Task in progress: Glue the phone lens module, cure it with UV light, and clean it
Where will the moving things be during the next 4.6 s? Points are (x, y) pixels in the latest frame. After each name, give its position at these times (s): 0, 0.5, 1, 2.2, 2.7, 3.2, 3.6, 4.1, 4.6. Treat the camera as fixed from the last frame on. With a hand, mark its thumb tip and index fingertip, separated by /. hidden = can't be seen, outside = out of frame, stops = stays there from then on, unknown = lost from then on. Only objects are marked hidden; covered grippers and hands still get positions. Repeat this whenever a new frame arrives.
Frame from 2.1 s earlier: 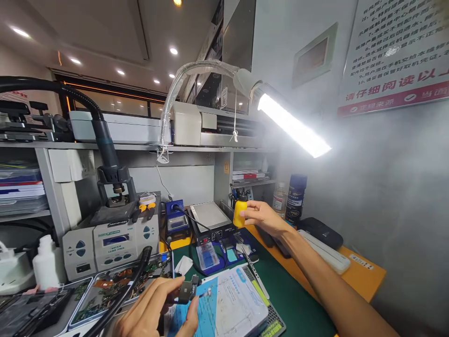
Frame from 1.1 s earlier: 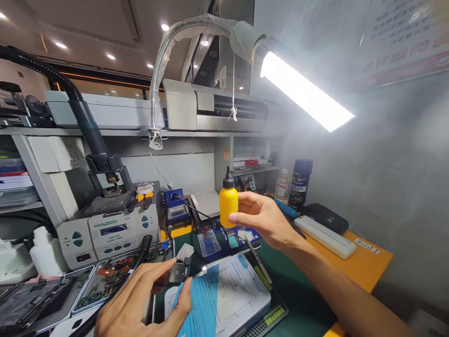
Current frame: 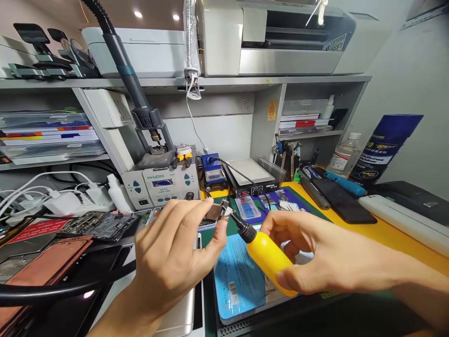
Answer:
yellow glue bottle with black nozzle: (268, 256) (270, 257) (276, 249) (285, 234) (284, 237) (285, 235) stops
right hand: (284, 287)/(269, 254) (284, 284)/(268, 252) (283, 266)/(272, 240) (285, 243)/(277, 231) (282, 245)/(275, 230) (286, 244)/(278, 230) (285, 243)/(278, 229) (287, 245)/(279, 228) (288, 248)/(279, 228)

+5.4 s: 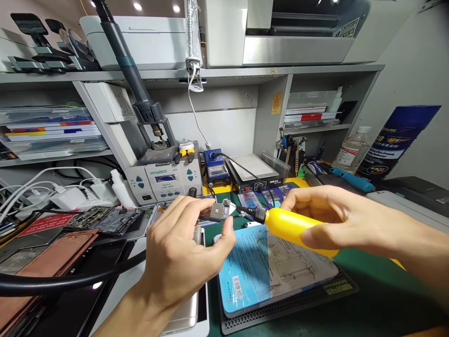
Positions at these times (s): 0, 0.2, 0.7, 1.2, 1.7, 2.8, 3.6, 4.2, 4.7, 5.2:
yellow glue bottle with black nozzle: (295, 229) (294, 228) (294, 229) (294, 228) (294, 227) (297, 229) (306, 223) (369, 135) (324, 165) (312, 170)
small phone lens module: (220, 212) (217, 209) (220, 210) (220, 211) (221, 212) (220, 212) (221, 212) (230, 218) (255, 239) (256, 243)
left hand: (223, 219)/(218, 208) (223, 214)/(218, 208) (225, 215)/(221, 212) (225, 218)/(218, 208) (223, 220)/(218, 207) (222, 221)/(218, 208) (224, 221)/(219, 209) (228, 221)/(227, 216) (248, 248)/(250, 245) (255, 249)/(252, 254)
right hand: (296, 239)/(286, 225) (296, 237)/(287, 225) (298, 237)/(287, 226) (300, 236)/(290, 223) (297, 234)/(288, 224) (301, 244)/(288, 224) (306, 238)/(291, 221) (323, 155)/(323, 146) (307, 167)/(310, 166) (304, 174)/(308, 172)

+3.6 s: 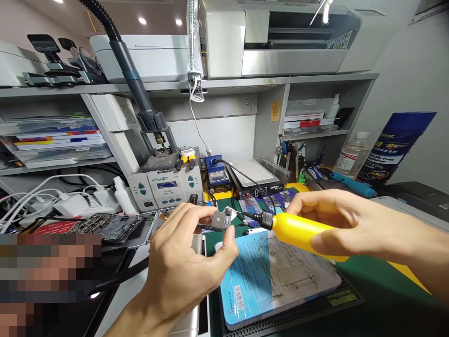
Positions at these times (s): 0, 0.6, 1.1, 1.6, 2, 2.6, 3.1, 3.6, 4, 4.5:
yellow glue bottle with black nozzle: (303, 234) (361, 149) (323, 172) (312, 177) (313, 177) (330, 169) stops
small phone lens module: (222, 220) (231, 226) (256, 247) (257, 252) (253, 254) (262, 255) (248, 248) (253, 251) (256, 253) (258, 259)
left hand: (225, 230)/(220, 217) (229, 229)/(228, 224) (249, 257)/(251, 254) (256, 258)/(253, 263) (248, 263)/(253, 252) (245, 251)/(253, 251) (247, 254)/(247, 239) (250, 258)/(249, 250) (256, 260)/(254, 259) (255, 265)/(254, 261)
right hand: (306, 247)/(291, 229) (322, 162)/(322, 153) (307, 173)/(310, 171) (304, 179)/(309, 177) (304, 181)/(309, 179) (308, 163)/(311, 163) (278, 269)/(261, 240) (293, 249)/(265, 239) (294, 256)/(269, 251) (295, 261)/(268, 256)

